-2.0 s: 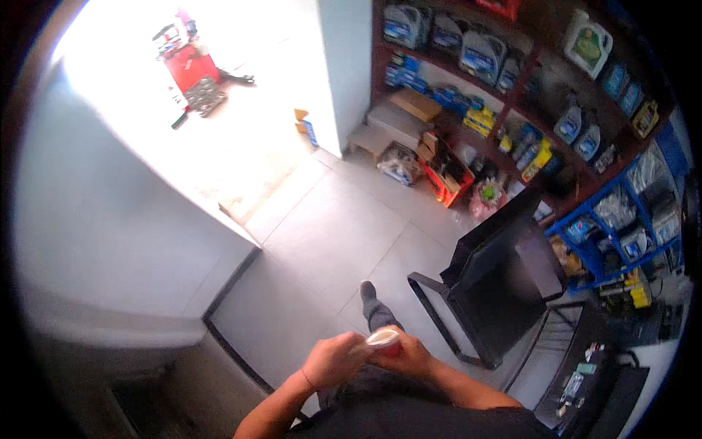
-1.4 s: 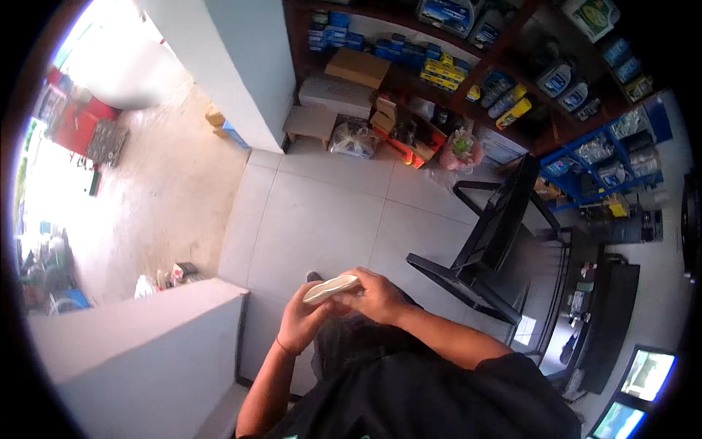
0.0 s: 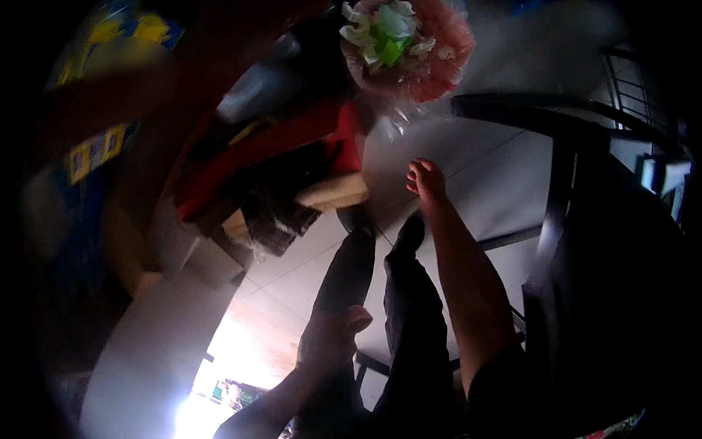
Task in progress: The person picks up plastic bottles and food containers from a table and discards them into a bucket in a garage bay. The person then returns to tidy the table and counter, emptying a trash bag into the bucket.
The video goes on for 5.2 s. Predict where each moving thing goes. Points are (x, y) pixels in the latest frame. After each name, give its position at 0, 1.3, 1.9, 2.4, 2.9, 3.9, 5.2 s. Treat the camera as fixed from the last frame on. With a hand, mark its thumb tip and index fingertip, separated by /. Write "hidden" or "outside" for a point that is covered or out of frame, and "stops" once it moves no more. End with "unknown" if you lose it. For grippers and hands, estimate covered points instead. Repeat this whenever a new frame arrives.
squashed paper cup: (358, 319) (368, 316) (368, 315) (362, 314) (377, 323) hidden (196, 396)
clear plastic wrapper: (401, 116) (446, 120) (426, 42) (431, 49) stops
pink lined waste bin: (408, 46) (408, 46) (408, 46) (411, 48) (447, 103) (282, 429) (199, 399)
left hand: (359, 325)/(359, 321) (369, 324)/(372, 323) (368, 322)/(377, 309) (360, 320)/(370, 308) (378, 327)/(383, 317) (299, 436)/(295, 427) (213, 409)/(217, 402)
right hand: (410, 162)/(409, 165) (451, 152)/(450, 149) (412, 70)/(415, 62) (420, 91)/(419, 91) (475, 153)/(473, 142) outside (187, 395)/(188, 389)

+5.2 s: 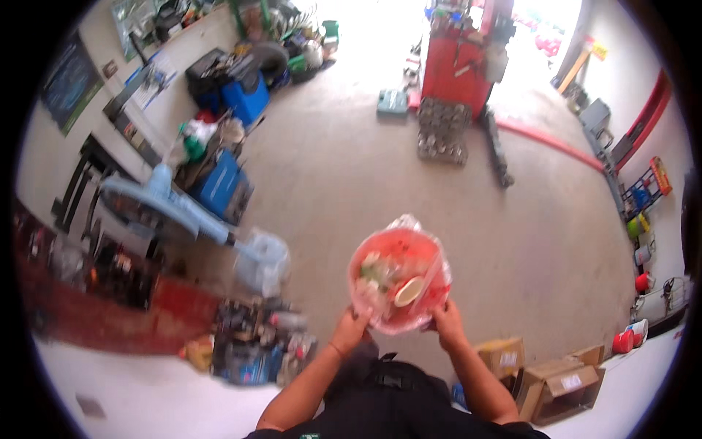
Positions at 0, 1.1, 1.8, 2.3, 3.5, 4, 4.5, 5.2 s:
pink lined waste bin: (399, 279) (359, 41) outside outside outside outside outside outside
left hand: (366, 313)/(364, 308) (355, 79)/(358, 83) (347, 19)/(350, 22) (357, 14)/(359, 16) outside outside outside outside
right hand: (432, 310)/(432, 300) (368, 46)/(369, 49) (358, 10)/(357, 9) (357, 2)/(360, 3) outside outside outside (342, 2)/(344, 3)

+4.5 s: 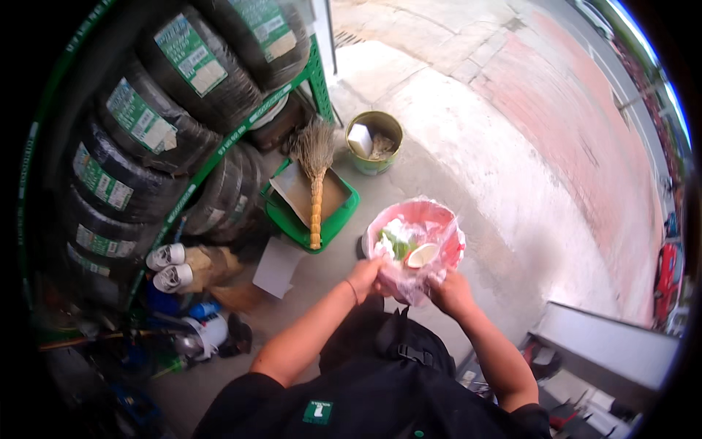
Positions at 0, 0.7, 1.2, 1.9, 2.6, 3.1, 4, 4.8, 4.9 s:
pink lined waste bin: (415, 248) (371, 147) (373, 136) (374, 158) (370, 141) (376, 143) (381, 142) (373, 131) (374, 141)
left hand: (383, 261)/(388, 268) (363, 198)/(366, 206) (353, 142)/(346, 154) (349, 197)/(356, 196) (339, 171)/(349, 172) (344, 174)/(355, 177) (349, 176)/(359, 178) (342, 146)/(348, 154) (344, 168)/(351, 175)
right hand: (425, 283)/(426, 277) (384, 121)/(386, 131) (391, 126)/(389, 133) (394, 127)/(398, 131) (386, 114)/(389, 120) (399, 118)/(402, 120) (409, 114)/(408, 110) (400, 119)/(401, 124) (400, 119)/(402, 123)

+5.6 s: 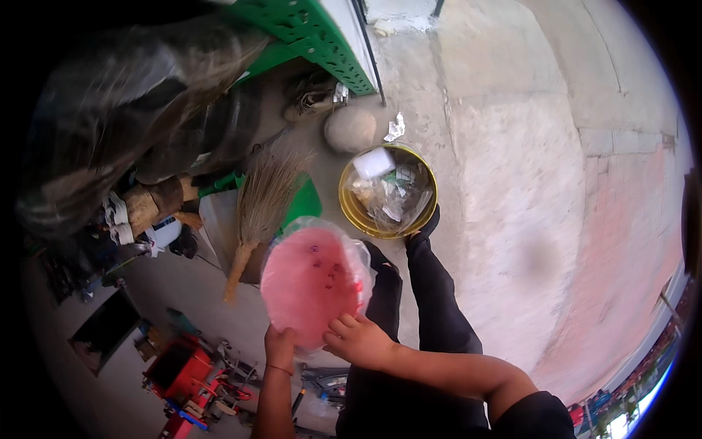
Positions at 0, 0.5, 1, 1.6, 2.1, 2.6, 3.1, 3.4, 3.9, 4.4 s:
pink lined waste bin: (314, 285) (337, 330) (382, 330) (379, 336) (401, 374) (411, 381) (386, 371) (371, 365) (339, 381) (331, 413)
crumpled white tissue: (395, 127) (395, 127) (383, 133) (354, 238) hidden hidden hidden hidden hidden hidden
metal dustpan: (236, 233) (236, 233) (236, 233) (236, 233) (246, 258) (295, 242) (379, 201) stops
short straw broom: (260, 211) (260, 211) (260, 211) (260, 211) (260, 211) (309, 223) (393, 191) stops
left hand: (293, 329)/(294, 314) (336, 365)/(330, 357) (384, 364)/(378, 359) (389, 368)/(387, 365) (419, 397)/(417, 392) (426, 401)/(426, 397) (400, 398)/(400, 394) (387, 392)/(388, 388) (369, 400)/(371, 396) (353, 424)/(354, 421)
right hand: (333, 346)/(337, 337) (427, 149)/(422, 146) (407, 133)/(396, 133) (404, 230)/(396, 228) (277, 243)/(295, 247) (348, 231)/(361, 238) (428, 198)/(439, 207) (449, 221)/(462, 224) (477, 254)/(483, 258) (326, 313)/(326, 309)

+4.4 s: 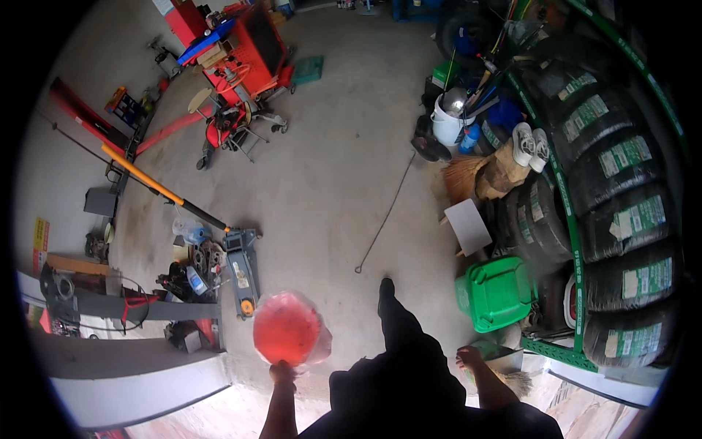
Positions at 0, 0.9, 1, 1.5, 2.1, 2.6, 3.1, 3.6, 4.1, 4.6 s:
pink lined waste bin: (290, 329) (292, 150) (299, 128) (324, 108) (321, 70) (319, 63) (346, 36) (352, 11) (335, 6) outside
left hand: (283, 361)/(286, 360) (273, 163)/(277, 164) (281, 142)/(284, 144) (304, 114)/(306, 117) (307, 77)/(309, 81) (310, 70)/(311, 71) (334, 39)/(334, 43) (343, 16)/(343, 18) (328, 10)/(328, 11) outside
right hand: (456, 354)/(455, 352) (428, 267)/(426, 269) (415, 275)/(413, 277) (411, 221)/(409, 223) (469, 131)/(467, 132) (435, 90)/(435, 93) (429, 81)/(430, 84) (380, 18)/(379, 20) (396, 20)/(395, 20) (367, 1)/outside

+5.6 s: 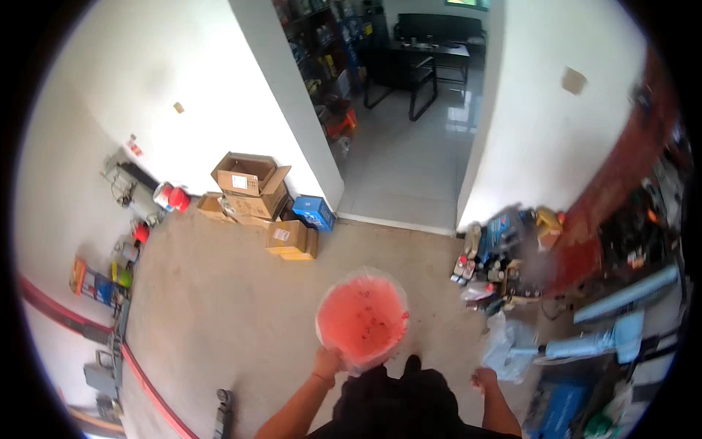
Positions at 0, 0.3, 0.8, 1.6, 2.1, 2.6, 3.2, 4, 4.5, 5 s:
pink lined waste bin: (362, 318) (359, 235) (371, 148) (364, 88) (360, 77) (367, 88) (351, 96) stops
left hand: (340, 355)/(342, 349) (343, 265)/(343, 263) (355, 159)/(356, 161) (357, 98)/(357, 102) (355, 85)/(353, 89) (369, 97)/(369, 100) (351, 111)/(351, 114) (325, 113)/(321, 113) (356, 106)/(356, 109) (364, 80)/(363, 82)
right hand: (476, 371)/(474, 374) (483, 255)/(478, 261) (455, 283)/(452, 290) (415, 100)/(416, 104) (386, 80)/(387, 85) (380, 90)/(382, 94) (361, 97)/(363, 101) (347, 108)/(347, 111) (385, 114)/(387, 116) (367, 76)/(363, 80)

